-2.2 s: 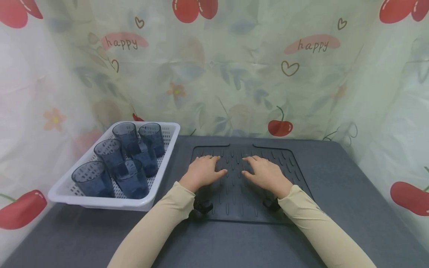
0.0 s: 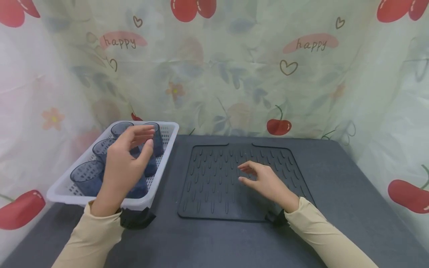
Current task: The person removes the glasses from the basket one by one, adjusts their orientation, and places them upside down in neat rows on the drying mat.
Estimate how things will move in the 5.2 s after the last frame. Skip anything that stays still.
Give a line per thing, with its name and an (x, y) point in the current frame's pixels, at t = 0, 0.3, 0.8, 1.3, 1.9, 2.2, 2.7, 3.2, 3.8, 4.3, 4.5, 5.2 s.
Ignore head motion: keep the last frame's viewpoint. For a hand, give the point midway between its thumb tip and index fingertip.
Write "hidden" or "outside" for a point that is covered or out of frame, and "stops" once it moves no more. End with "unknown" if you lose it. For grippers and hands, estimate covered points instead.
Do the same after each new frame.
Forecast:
translucent blue glass: (88, 179) (88, 179) (88, 179) (88, 179) (88, 179) (88, 179) (88, 179) (88, 179) (102, 180) (101, 180) (101, 180) (96, 176)
left hand: (155, 134) (125, 134) (94, 143) (97, 153) (99, 156) (99, 159) (100, 160) (99, 164) (101, 168) (102, 169) (102, 168) (93, 160)

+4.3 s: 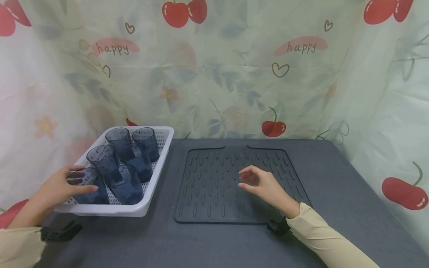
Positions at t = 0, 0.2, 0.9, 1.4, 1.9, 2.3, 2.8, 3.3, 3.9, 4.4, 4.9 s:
translucent blue glass: (88, 186) (89, 186) (82, 182) (65, 172) (58, 152) (75, 143) (116, 143) (153, 149) (189, 159) (207, 164) (216, 165)
left hand: (96, 175) (96, 175) (87, 167) (68, 154) (54, 134) (64, 127) (103, 130) (143, 139) (174, 149) (190, 155) (198, 157)
right hand: (238, 179) (238, 179) (236, 178) (235, 177) (235, 176) (234, 175) (234, 174) (234, 171) (235, 162) (233, 161) (229, 162)

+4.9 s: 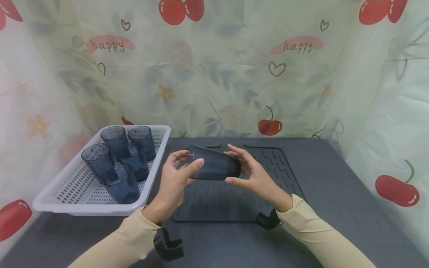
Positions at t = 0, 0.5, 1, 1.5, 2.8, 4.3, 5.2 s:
translucent blue glass: (213, 164) (215, 164) (215, 165) (217, 167) (227, 175) (250, 150) (270, 135)
left hand: (195, 155) (197, 156) (198, 156) (200, 158) (213, 181) (208, 196) (207, 195)
right hand: (226, 161) (224, 163) (224, 165) (225, 168) (239, 160) (251, 136) (269, 122)

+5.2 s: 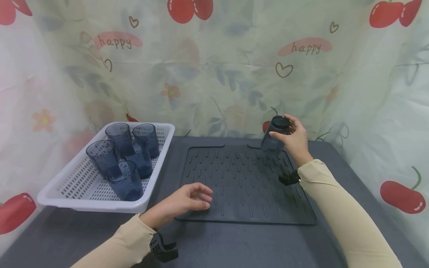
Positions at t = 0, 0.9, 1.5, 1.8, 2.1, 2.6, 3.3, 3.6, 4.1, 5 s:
translucent blue glass: (276, 136) (278, 148) stops
left hand: (211, 196) (210, 196) (210, 195) (211, 195) (212, 194) (212, 194) (188, 171) (165, 157) (130, 148) (113, 153)
right hand: (275, 123) (277, 136) (278, 137) stops

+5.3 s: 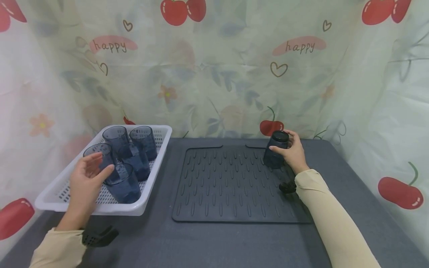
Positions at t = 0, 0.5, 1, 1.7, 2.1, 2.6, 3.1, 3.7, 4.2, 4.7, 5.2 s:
left hand: (111, 157) (117, 159) (122, 161) (125, 163) (127, 164) (129, 165) (130, 166) (132, 169) stops

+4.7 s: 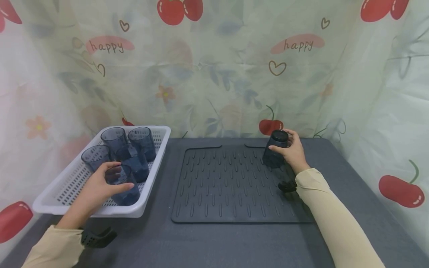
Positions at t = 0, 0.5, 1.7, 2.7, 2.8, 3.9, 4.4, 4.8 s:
translucent blue glass: (122, 185) (122, 185) (120, 184) (111, 170) (111, 169) (134, 158) (157, 156) (172, 153)
left hand: (131, 171) (130, 171) (126, 167) (109, 157) (108, 157) (122, 147) (143, 144) (157, 142)

